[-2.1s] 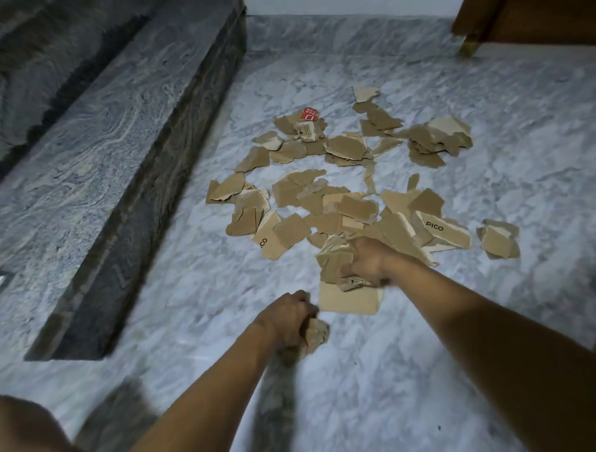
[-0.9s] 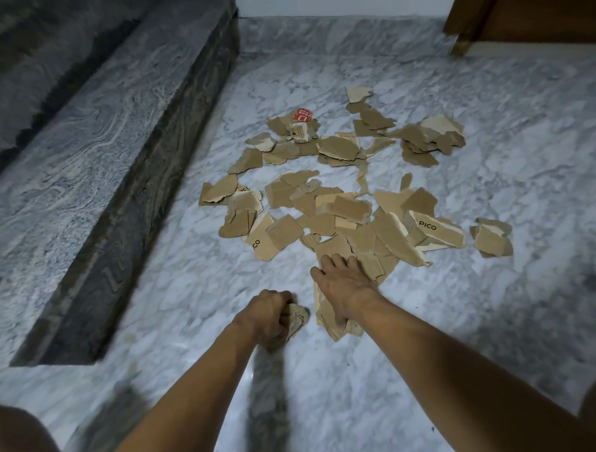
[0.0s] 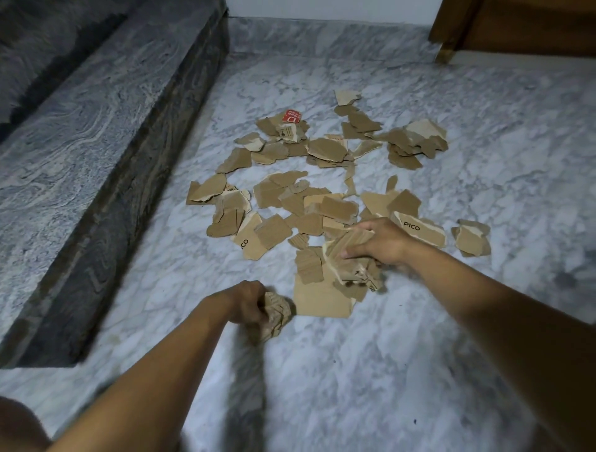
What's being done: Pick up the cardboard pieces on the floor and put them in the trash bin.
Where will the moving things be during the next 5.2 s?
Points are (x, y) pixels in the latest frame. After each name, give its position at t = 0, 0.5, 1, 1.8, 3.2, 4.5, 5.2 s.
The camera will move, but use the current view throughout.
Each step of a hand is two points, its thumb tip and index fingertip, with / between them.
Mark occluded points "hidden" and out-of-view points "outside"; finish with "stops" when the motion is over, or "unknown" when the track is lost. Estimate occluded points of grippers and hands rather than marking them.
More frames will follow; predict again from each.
bunch of small cardboard scraps: (275, 313) (314, 286) (323, 269) (266, 272) (260, 280) (313, 248) (323, 309)
stack of torn cardboard pieces: (352, 258) (372, 281) (348, 282) (345, 289) (332, 275) (380, 296) (383, 296)
left hand: (265, 320)/(268, 310) (307, 296)/(308, 276) (315, 269)/(318, 257) (268, 275)/(264, 254) (261, 285)/(257, 272) (307, 250)/(303, 245) (311, 312)/(313, 305)
right hand: (340, 254)/(351, 227) (369, 289)/(375, 275) (346, 291)/(356, 264) (342, 296)/(359, 270) (331, 293)/(338, 253) (387, 304)/(385, 275) (388, 307)/(389, 276)

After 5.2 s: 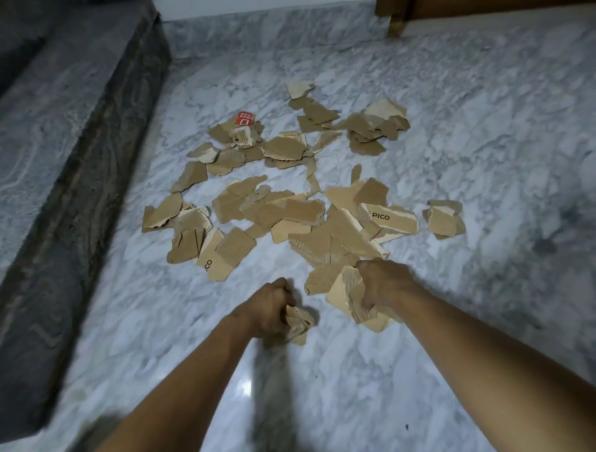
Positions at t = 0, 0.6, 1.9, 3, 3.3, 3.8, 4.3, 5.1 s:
bunch of small cardboard scraps: (297, 322) (299, 314) (308, 274) (329, 251) (328, 250) (329, 245) (359, 213) (391, 205)
stack of torn cardboard pieces: (359, 297) (356, 252) (407, 274) (404, 244) (378, 231) (427, 200) (432, 228) (433, 229)
left hand: (284, 329)/(286, 320) (294, 308)/(290, 303) (306, 280)/(313, 259) (329, 253)/(319, 228) (323, 252)/(321, 227) (326, 254)/(324, 232) (361, 221)/(355, 211) (388, 219)/(379, 201)
right hand: (364, 309)/(363, 274) (345, 265)/(364, 240) (399, 289)/(406, 262) (398, 259)/(406, 234) (375, 242)/(378, 214) (413, 206)/(436, 185) (416, 226)/(457, 218) (420, 229)/(468, 218)

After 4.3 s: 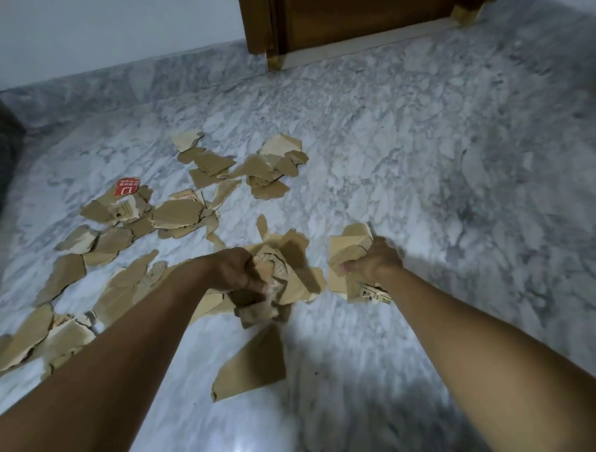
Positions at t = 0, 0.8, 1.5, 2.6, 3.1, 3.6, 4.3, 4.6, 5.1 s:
bunch of small cardboard scraps: (266, 280) (303, 254) (267, 302) (216, 365) (215, 314) (403, 251) hidden hidden hidden
stack of torn cardboard pieces: (352, 263) (353, 264) (339, 278) (277, 326) (297, 311) (472, 277) hidden hidden hidden
left hand: (270, 289)/(262, 278) (302, 273)/(291, 250) (255, 328)/(263, 290) (205, 398)/(221, 346) (220, 332)/(217, 303) (415, 219)/(428, 250) unknown
right hand: (335, 268)/(373, 244) (340, 269)/(382, 243) (325, 293)/(339, 272) (266, 346)/(279, 278) (273, 317)/(281, 295) (481, 256)/(499, 243) unknown

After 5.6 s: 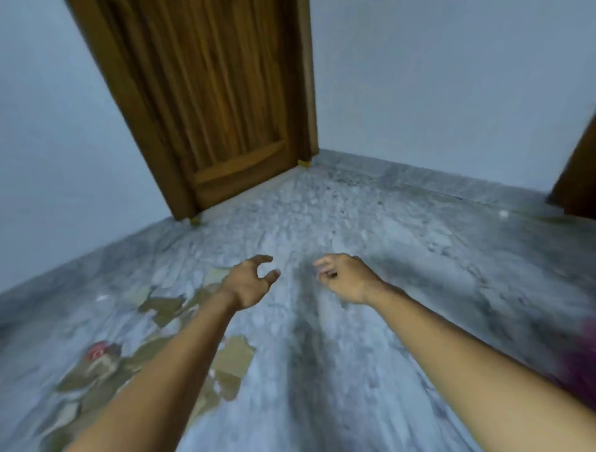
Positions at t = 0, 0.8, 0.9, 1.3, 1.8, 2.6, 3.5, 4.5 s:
cardboard bunch with black stripes: hidden hidden hidden outside outside outside (155, 401) (172, 379)
cardboard bunch with .CO print: outside outside outside outside outside outside (221, 363) (220, 380)
left hand: (281, 268)/(273, 258) outside outside outside outside outside (162, 414)/(158, 396) (177, 392)/(162, 380)
right hand: (320, 275)/(315, 266) outside/(131, 446) outside outside outside (176, 448)/(154, 444) (221, 372)/(235, 339) (232, 388)/(224, 373)

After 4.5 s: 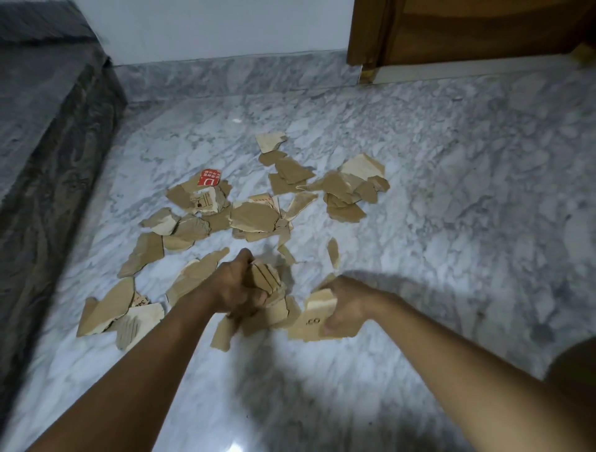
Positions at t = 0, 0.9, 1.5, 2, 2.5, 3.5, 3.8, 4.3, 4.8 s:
cardboard bunch with black stripes: (266, 282) (276, 309) (280, 310) (288, 284) (258, 253) (195, 327) (200, 324) (215, 317) (241, 284)
cardboard bunch with .CO print: (317, 317) (311, 314) (329, 258) (321, 248) (314, 251) (277, 280) (267, 288) (274, 291) (299, 264)
left hand: (264, 296)/(255, 268) (280, 331)/(279, 286) (273, 329)/(279, 292) (286, 292)/(280, 262) (265, 260)/(253, 240) (186, 353)/(195, 328) (190, 349)/(195, 322) (206, 341)/(207, 307) (233, 291)/(228, 273)
right hand: (326, 339)/(321, 302) (325, 332)/(317, 293) (322, 279)/(340, 265) (318, 262)/(328, 249) (319, 267)/(327, 251) (282, 299)/(291, 269) (280, 299)/(276, 272) (289, 303)/(287, 274) (312, 276)/(314, 259)

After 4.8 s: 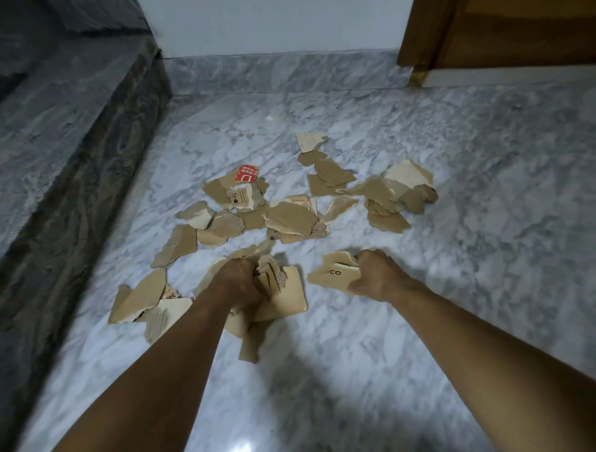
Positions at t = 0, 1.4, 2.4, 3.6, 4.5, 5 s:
cardboard bunch with black stripes: (274, 287) (155, 314) (243, 272) (144, 329) (172, 348) (163, 293)
cardboard bunch with .CO print: (337, 273) (251, 339) (327, 287) (310, 315) (280, 332) (242, 324)
left hand: (266, 294)/(261, 275) (163, 330)/(159, 307) (252, 287)/(236, 255) (149, 344)/(154, 313) (173, 371)/(178, 329) (169, 303)/(153, 276)
right hand: (350, 287)/(352, 268) (261, 362)/(265, 331) (330, 310)/(337, 280) (332, 341)/(330, 304) (297, 361)/(299, 322) (260, 340)/(255, 306)

